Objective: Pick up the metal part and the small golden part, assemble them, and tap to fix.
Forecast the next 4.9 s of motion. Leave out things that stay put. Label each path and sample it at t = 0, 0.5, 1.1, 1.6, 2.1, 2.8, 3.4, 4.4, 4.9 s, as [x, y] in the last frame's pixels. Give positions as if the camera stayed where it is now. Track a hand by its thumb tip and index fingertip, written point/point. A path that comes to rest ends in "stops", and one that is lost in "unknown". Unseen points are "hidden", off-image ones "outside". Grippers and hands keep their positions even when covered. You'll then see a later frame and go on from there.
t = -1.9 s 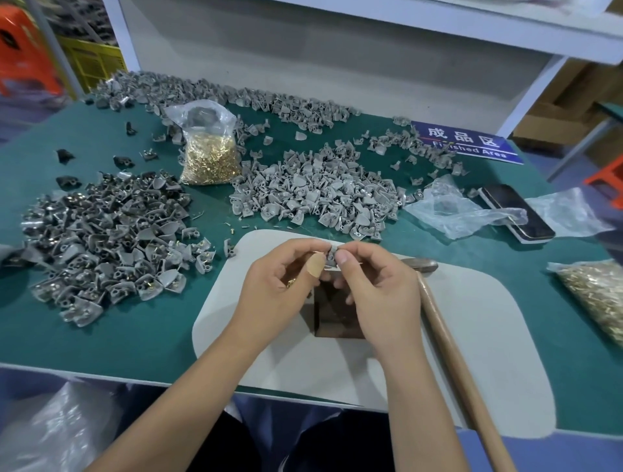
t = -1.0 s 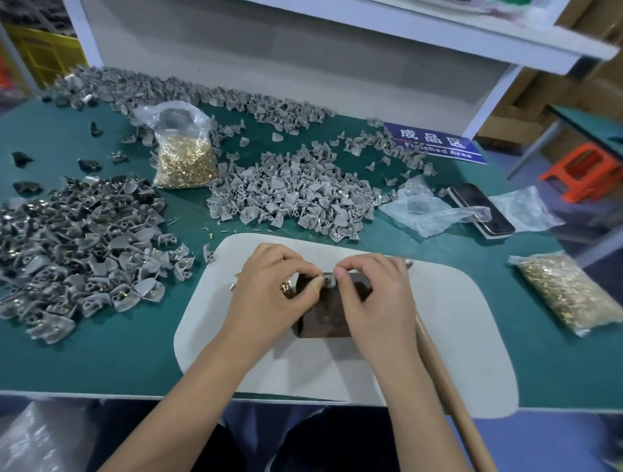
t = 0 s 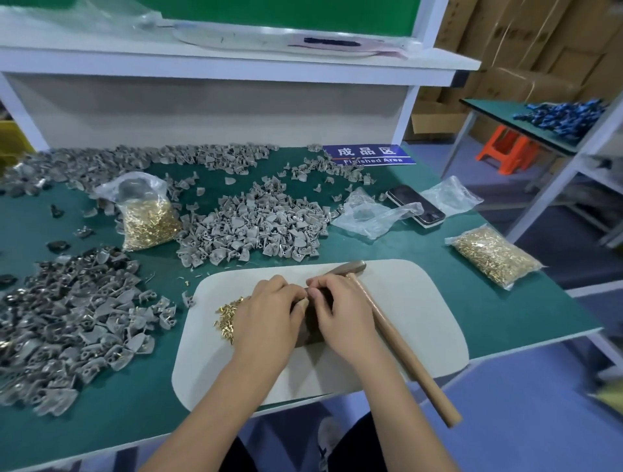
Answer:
wooden-handled hammer: [397, 341] [397, 341] [397, 341] [397, 341] [397, 341] [397, 341] [397, 341] [407, 303] [423, 337]
small grey metal part: [308, 292] [307, 294] [309, 296] [308, 296] [310, 295] [312, 298] [311, 297] [316, 300] [316, 302]
right hand: [314, 290]/[310, 290] [315, 295]/[309, 298] [314, 294]/[310, 301] [316, 295]/[312, 295] [318, 296]/[314, 294] [319, 299]/[317, 300] [317, 301]/[317, 304] [383, 285]/[383, 296] [398, 302]/[389, 282]

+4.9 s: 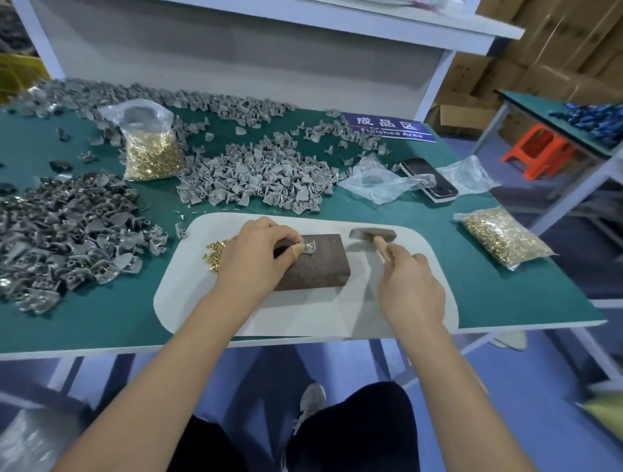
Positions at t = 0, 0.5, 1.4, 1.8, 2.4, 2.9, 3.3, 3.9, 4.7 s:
small grey metal part: [309, 248] [307, 245] [303, 241] [310, 244] [296, 232] [306, 246] stops
left hand: [301, 243]/[301, 242] [301, 242]/[301, 241] [299, 243]/[303, 238] [301, 244]/[301, 242] [286, 238]/[283, 235] [294, 246]/[294, 246] [291, 248]/[292, 245] [295, 247]/[295, 245] [296, 249]/[296, 249]
right hand: [394, 262]/[387, 243] [313, 249]/[313, 238] [308, 243]/[306, 245] [345, 230]/[332, 236] [328, 232]/[326, 229] [338, 234]/[336, 241] [329, 246]/[327, 241] [329, 236]/[322, 239] [337, 245]/[335, 248]

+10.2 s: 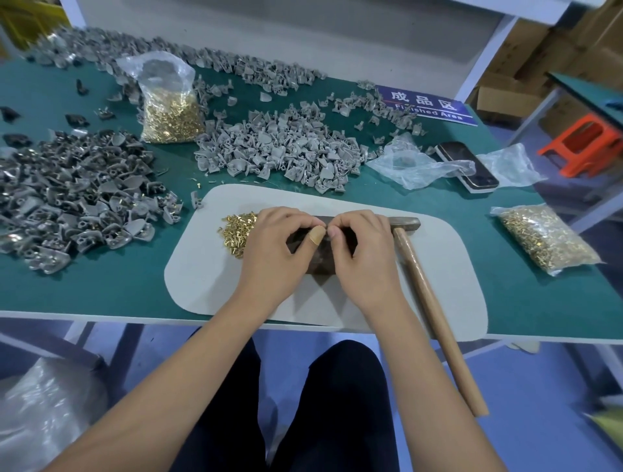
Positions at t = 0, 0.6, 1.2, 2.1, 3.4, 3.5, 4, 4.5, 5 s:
wooden-handled hammer: [434, 309] [434, 309] [434, 309] [433, 269] [406, 275] [409, 270] [415, 271] [414, 279] [413, 286]
small grey metal part: [326, 231] [324, 230] [327, 231] [332, 237] [334, 236] [333, 237] [332, 238] [331, 230] [218, 218]
left hand: [321, 228]/[323, 226] [316, 229]/[319, 225] [320, 228]/[324, 225] [322, 237]/[323, 227] [322, 235]/[322, 235] [322, 235]/[324, 235] [323, 237]/[322, 235] [317, 231]/[320, 229] [211, 221]/[213, 213]
right hand: [337, 229]/[330, 233] [334, 220]/[329, 222] [335, 232]/[328, 231] [427, 242]/[409, 256] [385, 236]/[370, 254] [393, 232]/[376, 249] [400, 233]/[393, 214] [353, 223]/[350, 218] [230, 220]/[228, 212]

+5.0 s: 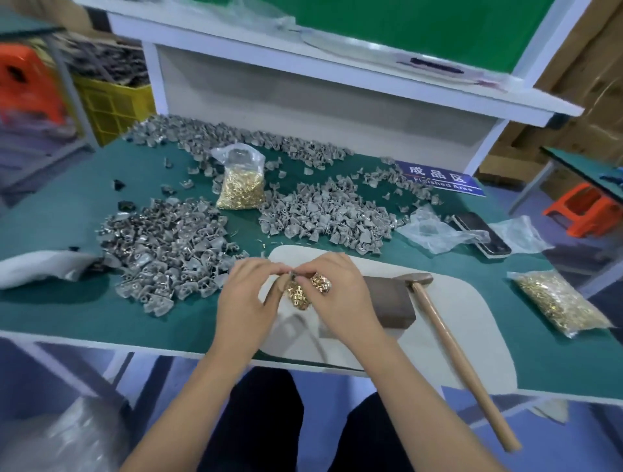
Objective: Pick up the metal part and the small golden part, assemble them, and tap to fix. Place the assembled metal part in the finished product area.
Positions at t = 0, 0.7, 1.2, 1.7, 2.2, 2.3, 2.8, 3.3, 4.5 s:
small grey metal part: [292, 275] [230, 265] hidden hidden hidden hidden hidden hidden hidden
small grey metal part: hidden hidden hidden hidden hidden hidden hidden [307, 238] [272, 287]
left hand: [286, 278]/[287, 271] [225, 280]/[225, 267] [244, 272]/[244, 274] [319, 228]/[317, 233] [314, 232]/[314, 228] [316, 234]/[317, 232] [306, 229]/[304, 242] [308, 239]/[310, 235] [267, 289]/[268, 278]
right hand: [301, 277]/[300, 270] [243, 269]/[239, 261] [273, 262]/[266, 259] [346, 248]/[342, 250] [346, 242]/[344, 249] [347, 243]/[345, 250] [349, 243]/[347, 252] [349, 244]/[347, 255] [272, 305]/[272, 308]

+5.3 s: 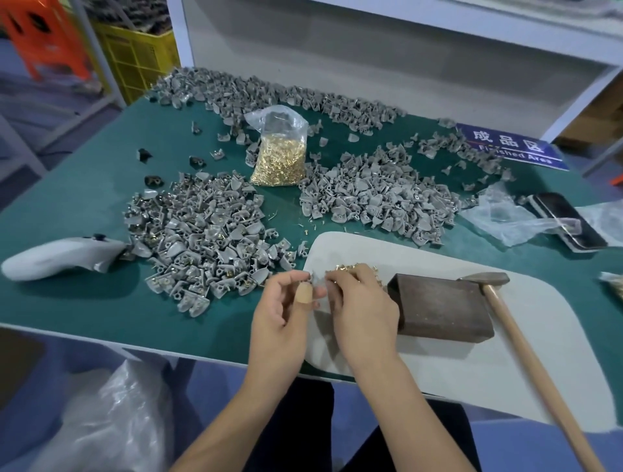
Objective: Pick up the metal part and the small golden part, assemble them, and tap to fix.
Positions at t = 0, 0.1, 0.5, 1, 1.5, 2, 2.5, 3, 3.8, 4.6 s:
wooden-handled hammer: [537, 370] [537, 370] [537, 370] [537, 370] [537, 370] [537, 370] [537, 370] [537, 370] [537, 370] [589, 404]
small grey metal part: [315, 279] [320, 282] [351, 305] [434, 309] [440, 303] [439, 299] [441, 302] [444, 305] [441, 305] [446, 307]
left hand: [306, 282]/[309, 275] [311, 285]/[311, 280] [340, 303]/[342, 301] [423, 307]/[426, 302] [437, 306]/[438, 302] [436, 303]/[436, 298] [435, 302]/[436, 297] [438, 304]/[436, 297] [435, 299]/[437, 296] [436, 301]/[436, 302]
right hand: [330, 280]/[327, 276] [332, 286]/[329, 274] [388, 292]/[383, 279] [479, 302]/[473, 294] [449, 298]/[446, 297] [447, 299]/[442, 298] [448, 300]/[446, 297] [448, 300]/[448, 300] [445, 303]/[445, 305] [562, 328]/[545, 333]

